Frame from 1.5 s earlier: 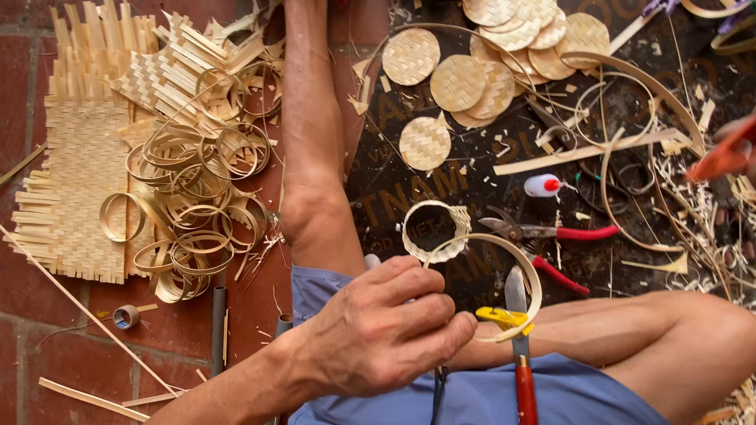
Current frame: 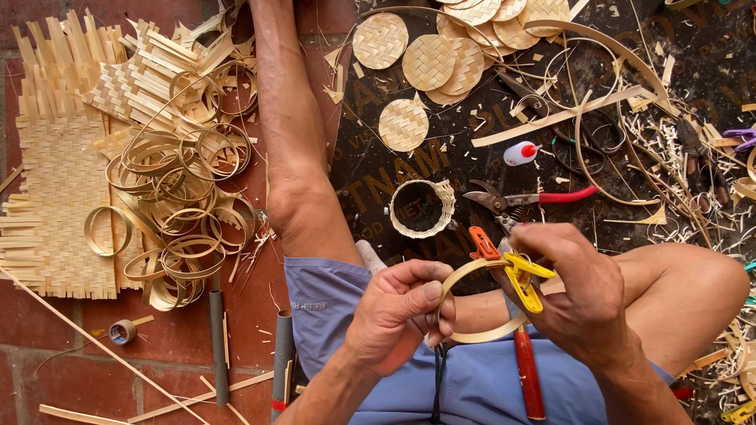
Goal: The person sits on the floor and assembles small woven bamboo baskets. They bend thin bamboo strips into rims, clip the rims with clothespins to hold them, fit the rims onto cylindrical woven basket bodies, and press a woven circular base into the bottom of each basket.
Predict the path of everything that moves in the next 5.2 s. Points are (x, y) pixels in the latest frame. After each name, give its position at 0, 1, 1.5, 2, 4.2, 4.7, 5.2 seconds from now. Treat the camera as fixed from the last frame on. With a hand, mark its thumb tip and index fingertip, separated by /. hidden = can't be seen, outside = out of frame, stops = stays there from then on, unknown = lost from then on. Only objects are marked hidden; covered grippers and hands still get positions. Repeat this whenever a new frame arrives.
bamboo rim ring: (487, 301) (491, 324) (461, 280) (467, 281) hidden hidden hidden
yellow clothespin: (524, 279) (549, 328) (495, 261) (505, 257) hidden hidden hidden
orange clothespin: (484, 247) (504, 271) (462, 229) (480, 233) hidden hidden hidden
left hand: (433, 283)/(448, 270) (441, 322)/(450, 323) (412, 286)/(427, 269) (405, 276)/(432, 273) outside (255, 238)/(258, 240) (169, 212)/(170, 208)
right hand: (497, 270)/(527, 231) (504, 293)/(531, 277) (545, 267)/(498, 243) (533, 280)/(506, 309) outside unknown

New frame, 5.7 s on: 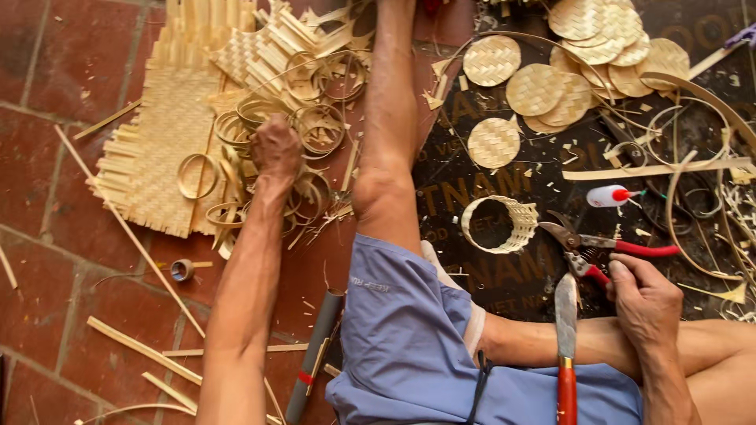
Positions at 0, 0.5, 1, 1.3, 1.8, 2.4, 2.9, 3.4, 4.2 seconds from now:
bamboo rim ring: hidden (480, 242) (524, 288) (522, 299) (515, 271) (514, 296) (497, 316) (500, 285) (496, 229)
left hand: (279, 114)/(288, 127) (441, 218)/(444, 203) (483, 304)/(490, 278) (488, 322)/(504, 309) (461, 268)/(469, 249) (458, 280)/(470, 300) (447, 287)/(456, 310) (461, 266)/(470, 263) (475, 225)/(472, 218)
right hand: (616, 266)/(613, 258) (559, 283)/(553, 258) (560, 300)/(560, 276) (577, 299)/(560, 274) (556, 288)/(553, 268) (576, 299)/(545, 323) (559, 330)/(529, 361) (528, 279)/(530, 263) (522, 223)/(527, 213)

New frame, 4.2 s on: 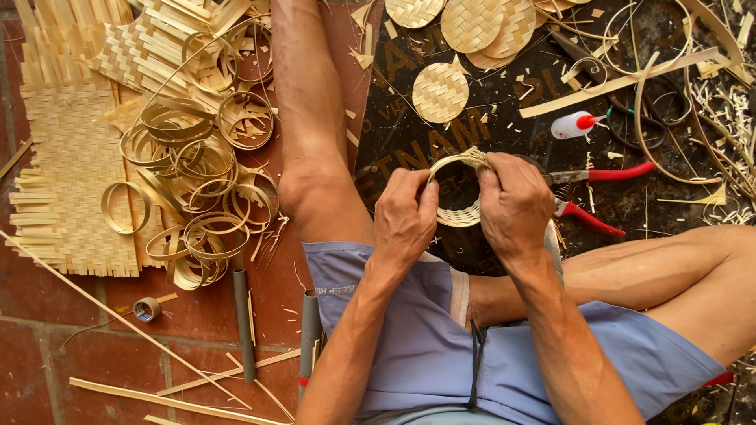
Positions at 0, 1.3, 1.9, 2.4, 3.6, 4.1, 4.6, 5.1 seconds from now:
bamboo rim ring: (458, 183) (466, 188) (466, 196) (465, 193) hidden (469, 197) (473, 223) hidden
woven cylindrical basket body: (458, 189) (468, 196) (466, 200) (465, 199) (467, 199) (467, 185) (474, 202) (471, 200)
left hand: (435, 184)/(431, 175) (444, 164)/(463, 156) (427, 172)/(432, 152) (438, 202)/(436, 186) (444, 175)/(446, 173) (447, 215)/(426, 173) (442, 228)/(437, 216) (440, 210)/(432, 192)
right hand: (485, 169)/(489, 157) (478, 163)/(482, 157) (520, 160)/(506, 157) (497, 192)/(497, 188) (479, 171)/(483, 166) (499, 218)/(509, 178) (507, 226)/(511, 213) (510, 198)/(509, 186)

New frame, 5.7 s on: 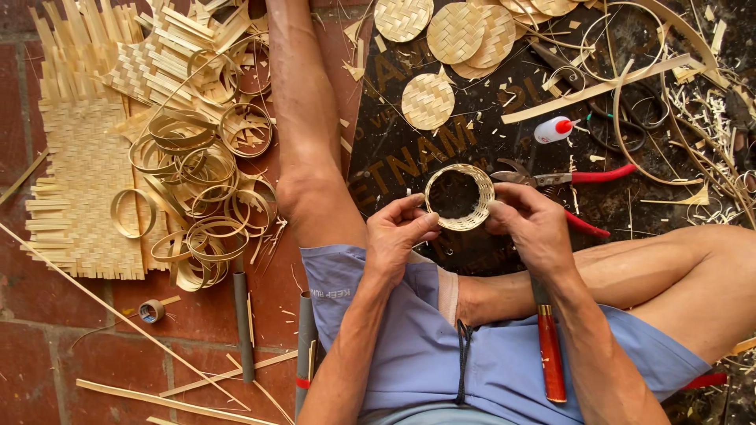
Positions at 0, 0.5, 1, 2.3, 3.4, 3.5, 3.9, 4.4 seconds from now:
woven cylindrical basket body: (459, 197) (478, 208) stops
red-handled knife: (547, 321) (589, 297) (755, 103) (722, 121) stops
red-handled pruning shears: (561, 189) (561, 189) (561, 189) (561, 189) (573, 258) (547, 298) (512, 319) (516, 322)
thin curved bamboo strip: (622, 149) (622, 149) (622, 149) (524, 232) (347, 212) (360, 218) (363, 223) (367, 224)
left hand: (429, 216)/(423, 198) (423, 195)/(416, 179) (432, 221)/(430, 209) (507, 226)/(528, 212) (412, 280)/(408, 267) (434, 283)/(430, 270) (456, 293)/(450, 277) (460, 294)/(451, 280)
right hand: (494, 209)/(499, 190) (576, 319)/(597, 290) (732, 132)/(742, 124) (547, 279)/(558, 269) (558, 281)/(565, 220) (540, 309)/(549, 244) (518, 328)/(518, 263) (520, 327)/(519, 272)

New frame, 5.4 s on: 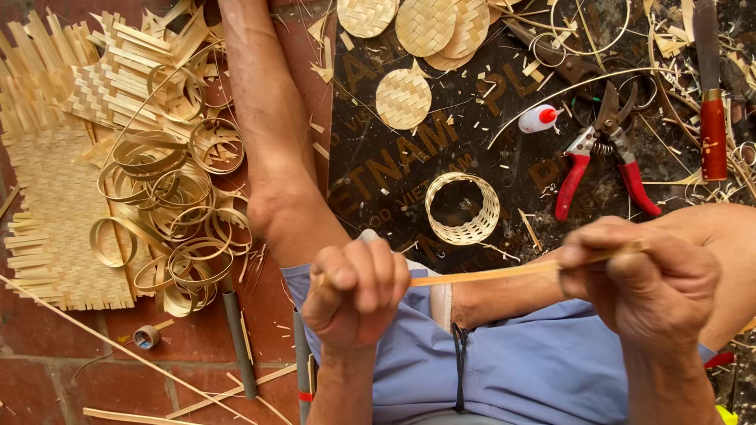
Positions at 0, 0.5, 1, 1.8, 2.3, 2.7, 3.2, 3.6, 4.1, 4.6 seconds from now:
woven cylindrical basket body: (462, 209) (462, 209) (461, 227) (476, 228) (476, 228) (476, 228) (477, 219) (481, 219) (477, 209) (471, 201)
thin curved bamboo strip: (484, 275) (598, 217) (560, 256) (550, 274) (534, 293) (478, 215) (471, 199) (474, 199) (468, 201) (462, 208)
left hand: (326, 282)/(346, 281) (443, 198)/(451, 190) (445, 213)/(436, 190) (413, 314)/(425, 301) (441, 354)/(448, 337) (459, 300)/(465, 286) (473, 269)/(476, 253) (471, 254)/(468, 257) (461, 252)/(461, 250) (453, 264)/(453, 256)
right hand: (644, 262)/(608, 238) outside/(755, 301) (719, 255)/(682, 257) (693, 239)/(649, 240) (664, 277)/(623, 271) (520, 290)/(513, 267) (514, 279)/(501, 261) (514, 281)/(505, 264) (516, 277)/(503, 259) (515, 280)/(499, 257)

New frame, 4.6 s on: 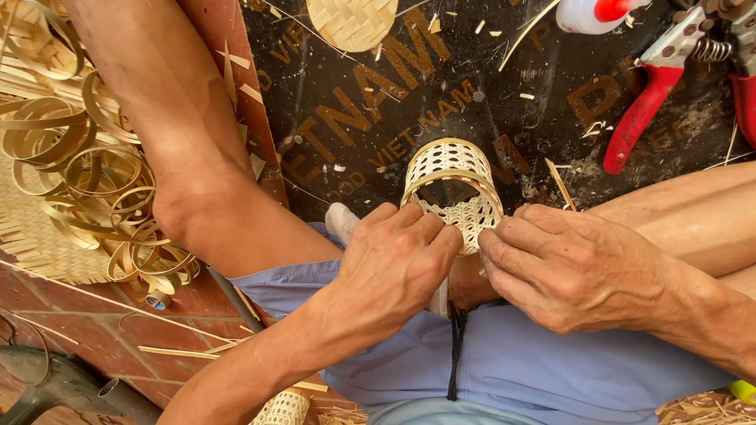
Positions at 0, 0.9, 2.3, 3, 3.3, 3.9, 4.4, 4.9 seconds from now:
woven cylindrical basket body: (451, 192) (400, 198) (423, 174) (424, 198) (425, 210) (426, 213) (427, 212) (432, 209)
thin curved bamboo strip: (451, 175) (444, 165) (450, 179) (443, 165) (432, 163) (404, 178) (426, 161) (435, 158)
left hand: (437, 261)/(437, 251) (421, 275)/(405, 273) (421, 271)/(417, 253) (436, 254)/(448, 228) (434, 244)/(454, 235) (432, 246)/(458, 237) (431, 244)/(460, 236) (436, 246)/(464, 235)
right hand: (526, 286)/(504, 254) (472, 246)/(461, 235) (490, 245)/(486, 226) (480, 232)/(476, 215) (462, 177)/(491, 182) (434, 174)/(459, 177) (440, 174)/(466, 163) (478, 173)/(488, 153)

